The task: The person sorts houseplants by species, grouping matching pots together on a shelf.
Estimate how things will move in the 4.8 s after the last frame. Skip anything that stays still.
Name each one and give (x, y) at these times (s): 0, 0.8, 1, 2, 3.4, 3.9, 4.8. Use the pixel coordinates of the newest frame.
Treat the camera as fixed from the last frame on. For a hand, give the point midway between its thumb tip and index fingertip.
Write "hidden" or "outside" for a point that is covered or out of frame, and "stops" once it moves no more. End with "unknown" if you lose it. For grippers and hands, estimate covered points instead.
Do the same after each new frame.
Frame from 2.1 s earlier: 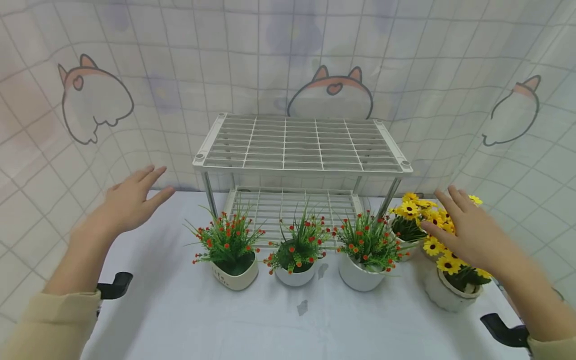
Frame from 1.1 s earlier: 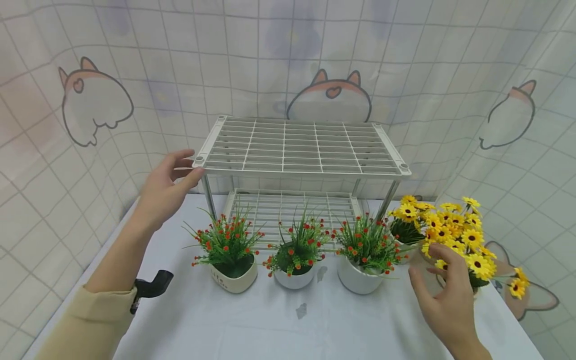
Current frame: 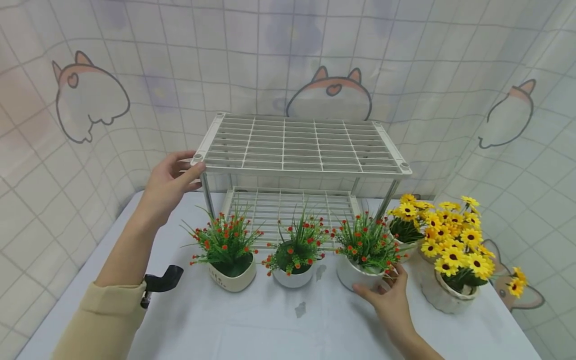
red-flowered plant in large white pot: (364, 259) (366, 258) (366, 258) (385, 257) (334, 138) (289, 116) (246, 103)
right hand: (372, 267) (362, 256) (361, 255) (370, 254) (320, 149) (288, 127) (255, 116)

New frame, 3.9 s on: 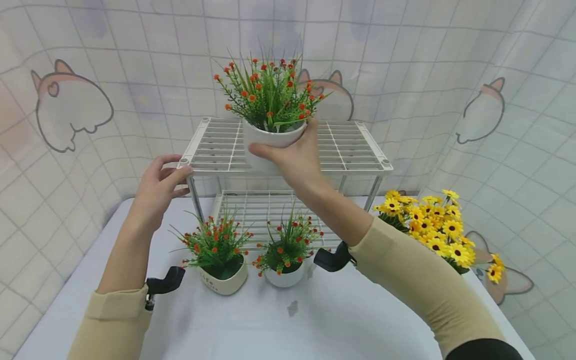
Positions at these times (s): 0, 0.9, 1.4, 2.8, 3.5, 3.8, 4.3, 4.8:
red-flowered plant in large white pot: (272, 118) (231, 106) (221, 101) (216, 99) stops
right hand: (272, 129) (240, 119) (231, 115) (280, 216) (325, 255) (328, 254) (306, 265) (292, 261)

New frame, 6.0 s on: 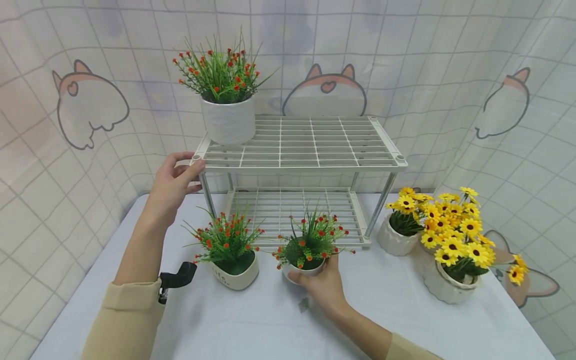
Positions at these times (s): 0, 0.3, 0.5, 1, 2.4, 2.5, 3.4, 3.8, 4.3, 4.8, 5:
red-flowered plant in small round white pot: (307, 253) (314, 254) (321, 252) (334, 235) (330, 123) (322, 120) (294, 107) stops
right hand: (305, 251) (312, 250) (317, 248) (324, 234) (323, 137) (317, 136) (298, 122) (298, 119) (299, 127) (296, 155) (292, 178)

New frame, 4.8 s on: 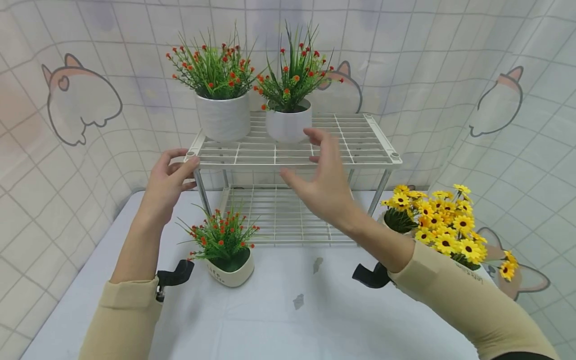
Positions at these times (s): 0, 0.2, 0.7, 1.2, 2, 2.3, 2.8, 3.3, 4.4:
red-flowered plant in cream 'Life' pot: (227, 251) (227, 251) (227, 251) (227, 251) (227, 250) (227, 249) (231, 251) (242, 253) (283, 240)
right hand: (291, 152) (287, 175) (283, 220) (265, 248) (238, 254) (235, 255) (238, 256) (249, 257) (289, 250)

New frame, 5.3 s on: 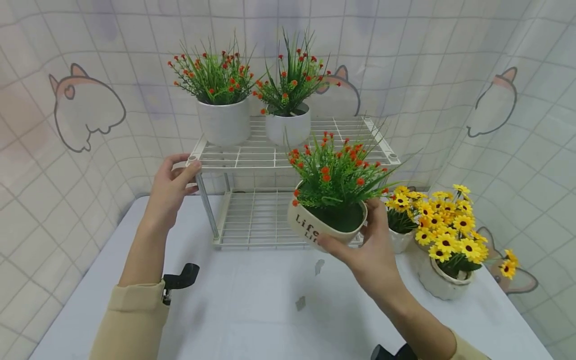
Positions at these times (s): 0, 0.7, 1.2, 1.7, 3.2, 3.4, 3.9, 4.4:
red-flowered plant in cream 'Life' pot: (334, 199) (370, 140) (363, 123) (356, 111) (350, 104) stops
right hand: (333, 215) (366, 163) (363, 142) (356, 129) (371, 124) (376, 133) (389, 174) (393, 222)

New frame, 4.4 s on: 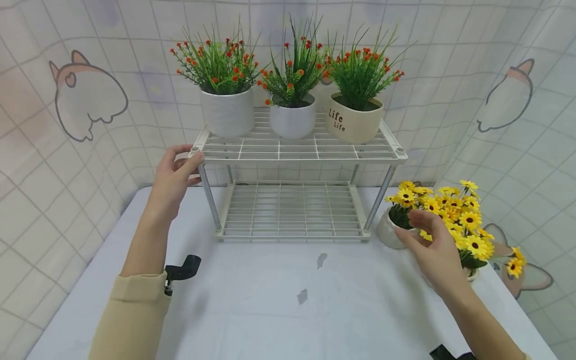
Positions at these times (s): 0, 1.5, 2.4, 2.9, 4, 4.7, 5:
yellow daisies in ribbed white pot: (458, 259) (458, 259) (452, 262) (445, 265) (340, 242) (302, 218) (287, 213)
right hand: (399, 218) (463, 269) (450, 258) (447, 262) (347, 240) (307, 223) (290, 218)

